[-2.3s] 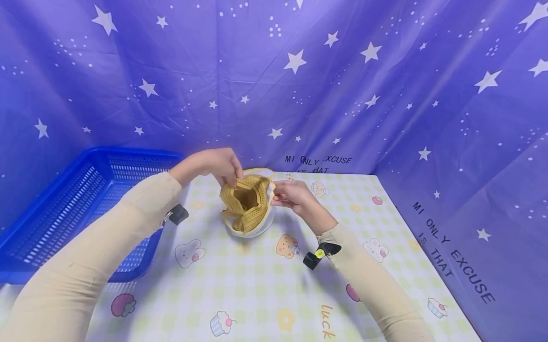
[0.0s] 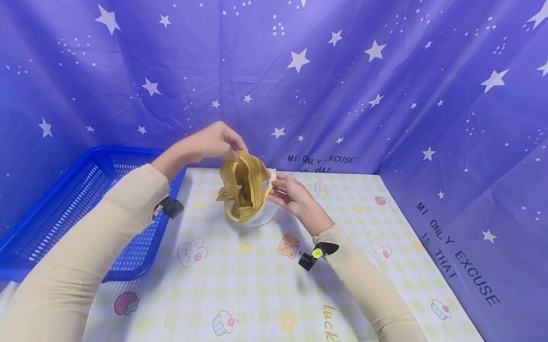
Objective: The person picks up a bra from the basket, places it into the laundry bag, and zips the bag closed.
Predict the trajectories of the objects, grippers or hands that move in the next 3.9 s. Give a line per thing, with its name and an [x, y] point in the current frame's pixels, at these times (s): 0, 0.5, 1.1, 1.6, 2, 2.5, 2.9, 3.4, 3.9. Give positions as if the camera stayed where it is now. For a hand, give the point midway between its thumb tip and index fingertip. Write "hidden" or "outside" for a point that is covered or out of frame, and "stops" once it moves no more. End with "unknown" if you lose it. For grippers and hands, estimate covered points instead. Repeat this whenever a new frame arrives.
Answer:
mustard yellow bra: [245, 185] [254, 167] [265, 165] [255, 169] [250, 171] [274, 169] [281, 163] [261, 166] [250, 169]
left hand: [247, 157] [257, 134] [265, 136] [247, 141] [247, 139] [282, 141] [279, 131] [249, 135] [234, 136]

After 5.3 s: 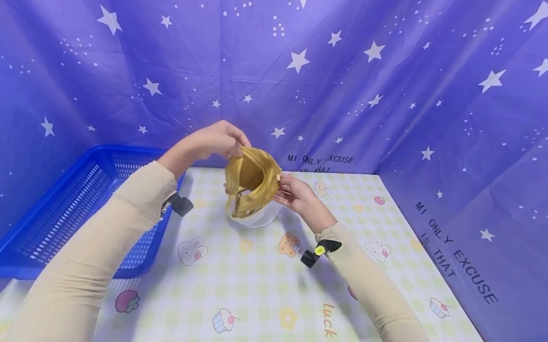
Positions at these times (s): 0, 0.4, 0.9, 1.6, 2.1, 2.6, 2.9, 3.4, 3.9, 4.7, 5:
mustard yellow bra: [253, 181] [248, 181] [248, 180] [250, 192] [247, 192] [237, 193] [247, 197] [247, 202] stops
left hand: [250, 154] [247, 152] [258, 149] [252, 169] [253, 168] [253, 161] [259, 170] [258, 181] [258, 186] [257, 191] [262, 186]
right hand: [283, 179] [281, 177] [280, 177] [284, 180] [275, 177] [267, 178] [275, 182] [278, 182] [277, 178] stops

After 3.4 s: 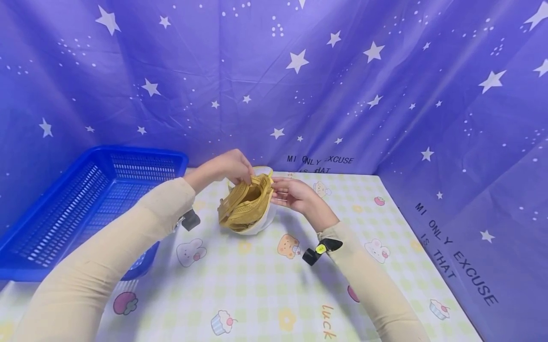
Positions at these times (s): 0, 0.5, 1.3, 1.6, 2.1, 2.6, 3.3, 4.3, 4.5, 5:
left hand: [257, 182] [257, 187] [256, 191] [261, 187] [258, 187] [259, 178] [270, 190] [272, 192] [269, 188] [256, 205]

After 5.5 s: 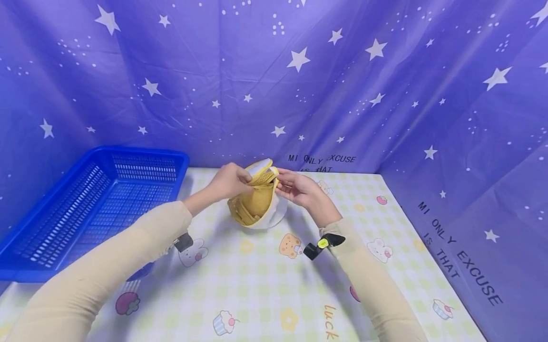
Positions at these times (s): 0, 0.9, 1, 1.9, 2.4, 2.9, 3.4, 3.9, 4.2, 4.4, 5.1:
mustard yellow bra: [254, 200] [247, 197] [248, 197] [236, 190] [238, 195] [236, 187] [239, 198] [238, 198] [234, 188] [234, 195] [234, 196]
white mesh laundry bag: [263, 210] [255, 210] [254, 210] [243, 204] [250, 207] [245, 205] [248, 209] [251, 209] [244, 207] stops
left hand: [259, 189] [260, 180] [260, 181] [251, 172] [249, 183] [251, 171] [259, 182] [258, 180] [257, 170] [258, 178] [258, 181]

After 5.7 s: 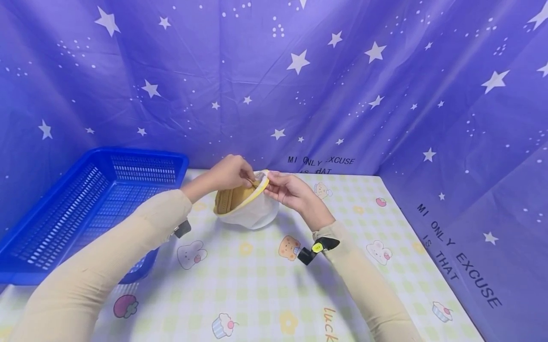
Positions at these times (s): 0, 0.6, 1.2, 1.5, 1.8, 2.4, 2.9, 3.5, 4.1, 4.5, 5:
mustard yellow bra: [235, 199] [235, 198] [236, 187] [240, 179] [241, 179] [241, 182] [239, 185] [238, 194] [238, 198] stops
left hand: [258, 185] [241, 185] [246, 173] [251, 165] [257, 165] [261, 167] [263, 171] [262, 181] [264, 186] [259, 187] [251, 188]

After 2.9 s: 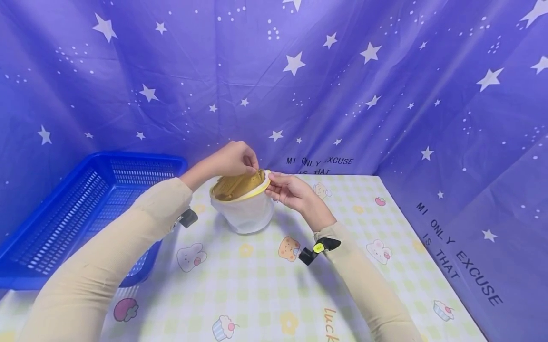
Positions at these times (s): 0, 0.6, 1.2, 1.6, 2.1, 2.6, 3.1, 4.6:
mustard yellow bra: [237, 186] [236, 196] [236, 200] [232, 201] [235, 201] [239, 195] [238, 198] [235, 200]
left hand: [261, 172] [259, 183] [262, 187] [257, 188] [249, 189] [261, 177] [261, 184] [249, 193]

